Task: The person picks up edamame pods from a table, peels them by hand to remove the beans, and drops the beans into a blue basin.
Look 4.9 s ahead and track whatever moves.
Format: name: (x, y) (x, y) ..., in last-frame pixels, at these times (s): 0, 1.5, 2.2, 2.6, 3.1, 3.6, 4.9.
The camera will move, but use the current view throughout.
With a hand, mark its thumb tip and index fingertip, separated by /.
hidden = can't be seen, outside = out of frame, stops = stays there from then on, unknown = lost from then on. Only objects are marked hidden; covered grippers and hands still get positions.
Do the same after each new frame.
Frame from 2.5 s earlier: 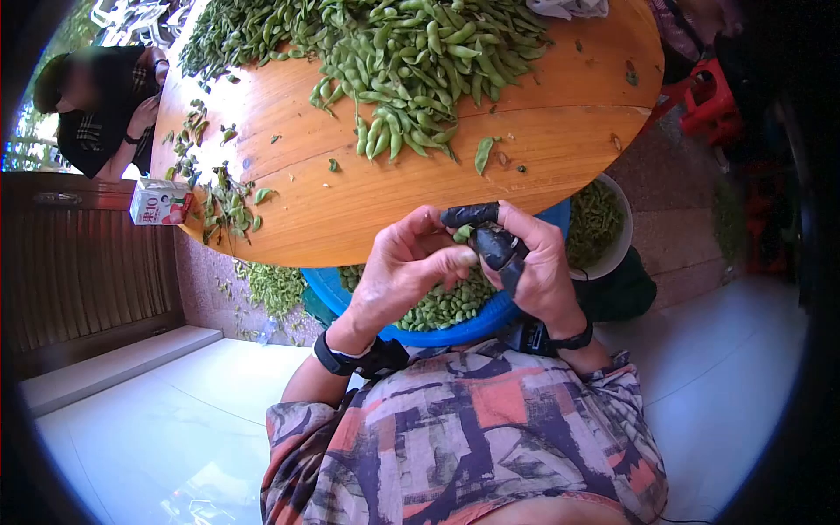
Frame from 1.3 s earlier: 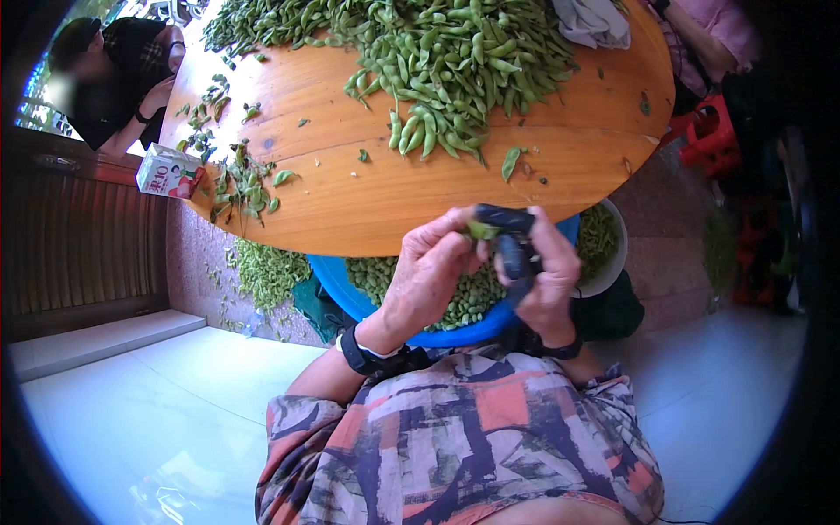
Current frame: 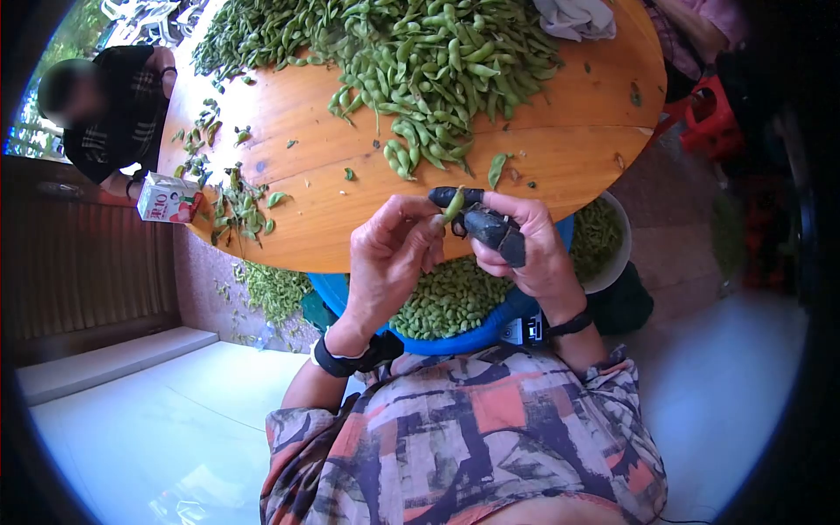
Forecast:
green edamame pod: (453, 206) (452, 229) (453, 229) (451, 236) (431, 215) (460, 238) hidden
left hand: (435, 222)/(438, 217) (452, 240)/(464, 223) (454, 235)/(462, 227) (444, 244)/(460, 224) (433, 231)/(453, 210) (440, 232)/(455, 245) (378, 169)/(392, 159)
right hand: (481, 224)/(461, 221) (478, 262)/(474, 236) (465, 260)/(468, 238) (464, 250)/(471, 240) (447, 241)/(457, 221) (488, 232)/(475, 224) (630, 249)/(628, 230)

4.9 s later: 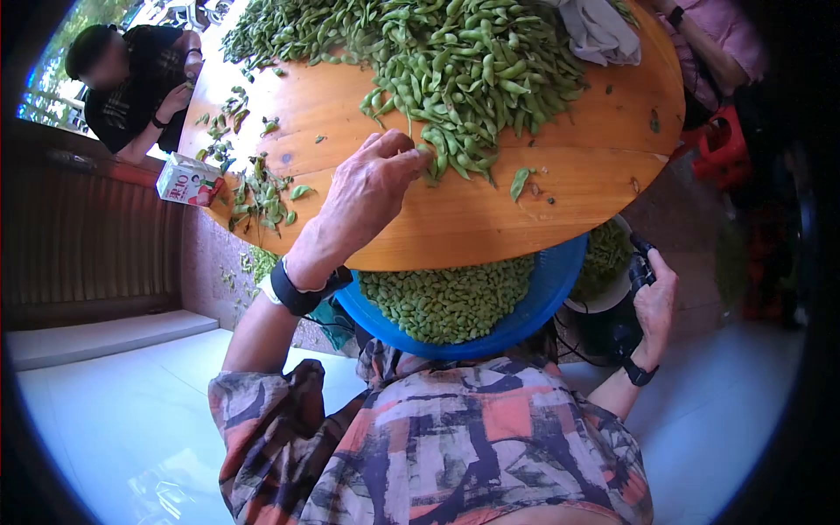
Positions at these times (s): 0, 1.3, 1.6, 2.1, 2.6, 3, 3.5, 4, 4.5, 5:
green edamame pod: hidden (495, 243) (497, 240) (481, 232) (484, 234) (493, 243) (607, 274) hidden hidden hidden
green edamame pod: hidden (423, 167) (423, 167) (423, 167) (423, 167) (423, 167) (423, 167) (464, 208) (492, 255) (491, 271)
left hand: (408, 172)/(423, 164) (493, 252)/(475, 214) (489, 254)/(492, 233) (479, 238)/(497, 218) (481, 237)/(503, 225) (484, 245)/(498, 257) (429, 235)/(452, 217) (449, 220)/(461, 205) (481, 260)/(479, 254) (494, 286)/(487, 277)
right hand: (638, 270)/(637, 252) (509, 264)/(502, 253) (527, 277)/(518, 254) (487, 268)/(499, 244) (496, 265)/(506, 240) (525, 252)/(502, 260) (634, 279)/(627, 256) (565, 258)/(539, 226) (513, 271)/(493, 260) (510, 286)/(501, 271)

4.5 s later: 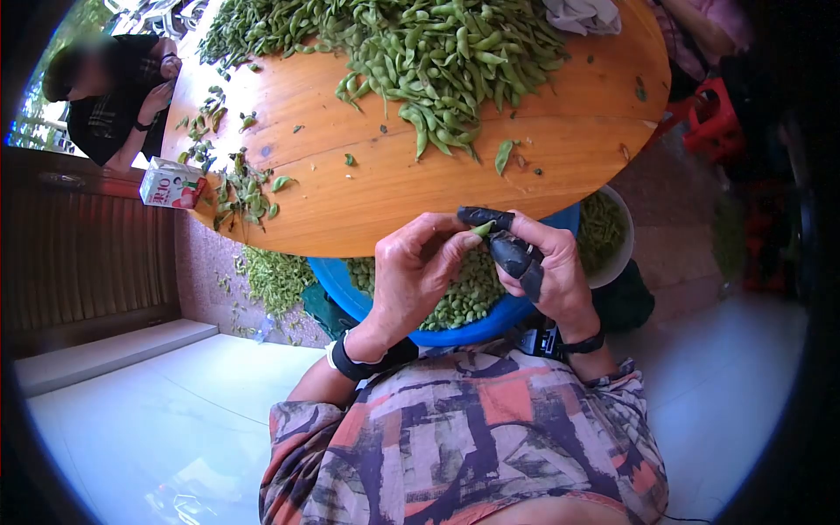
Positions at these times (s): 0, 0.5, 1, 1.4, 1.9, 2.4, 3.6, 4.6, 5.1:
green edamame pod: (480, 231) (480, 247) (467, 236) (467, 245) hidden hidden hidden hidden hidden
green edamame pod: hidden hidden hidden hidden hidden (473, 197) (494, 254) (474, 221) (448, 230)
left hand: (469, 237)/(466, 231) (485, 263)/(477, 255) (470, 238)/(478, 237) (460, 251)/(481, 233) (417, 144)/(406, 136) (464, 222)/(456, 211) (483, 278)/(477, 243) (470, 235)/(483, 200) (453, 233)/(488, 218)
right hand: (503, 246)/(482, 236) (502, 262)/(491, 247) (498, 276)/(494, 246) (496, 269)/(494, 243) (643, 246)/(640, 217) (537, 230)/(521, 197) (525, 253)/(497, 251) (493, 261)/(496, 225) (469, 272)/(471, 238)

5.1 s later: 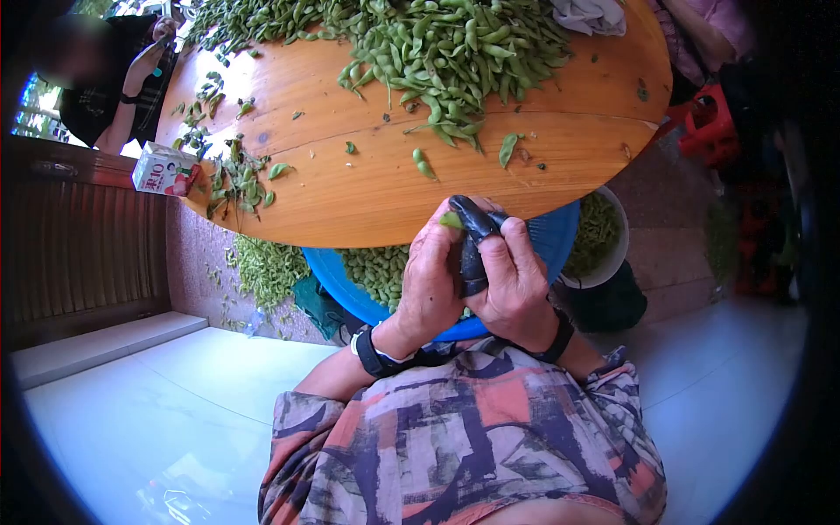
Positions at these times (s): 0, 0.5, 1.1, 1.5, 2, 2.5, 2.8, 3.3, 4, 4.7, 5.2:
green edamame pod: (453, 220) (482, 226) hidden hidden hidden hidden hidden hidden hidden hidden hidden
green edamame pod: (423, 163) (423, 163) (427, 167) (465, 197) (483, 218) (478, 233) (474, 223) (470, 219) hidden hidden hidden
left hand: (459, 224)/(493, 210) (469, 235)/(488, 240) (414, 166)/(428, 157) (450, 204)/(453, 193) (469, 224)/(453, 208) (484, 249)/(472, 215) (461, 224)/(468, 203) (454, 233)/(468, 199) (407, 133)/(400, 128) (363, 94)/(362, 72) (247, 169)/(235, 150)
right hand: (471, 265)/(476, 229) (511, 244)/(499, 242) (651, 246)/(647, 223) (529, 233)/(507, 205) (502, 236)/(483, 227) (498, 244)/(486, 239) (502, 251)/(493, 227) (491, 241)/(488, 224) (654, 236)/(651, 208) (614, 220)/(606, 198) (611, 212)/(605, 195)

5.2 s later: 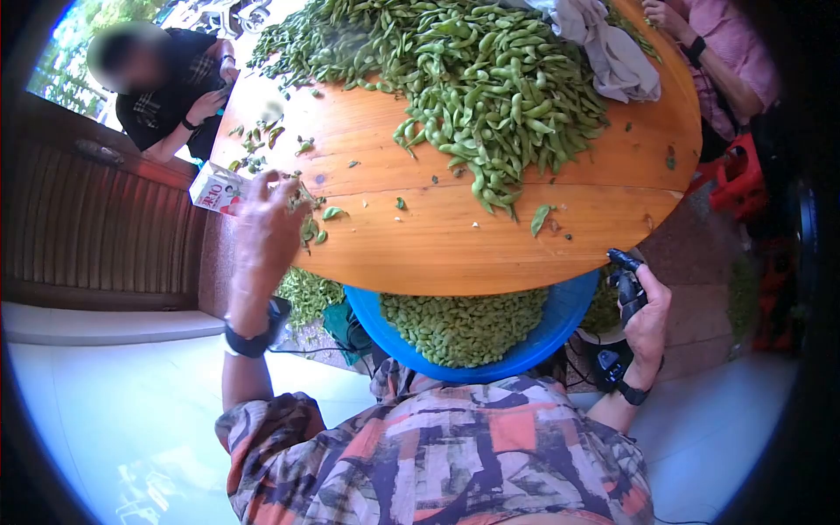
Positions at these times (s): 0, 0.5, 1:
left hand: (306, 208)/(297, 189) (366, 201)/(336, 159) (388, 216)/(398, 191)
right hand: (625, 280)/(621, 263) (637, 305)/(633, 286) (642, 305)/(637, 287)

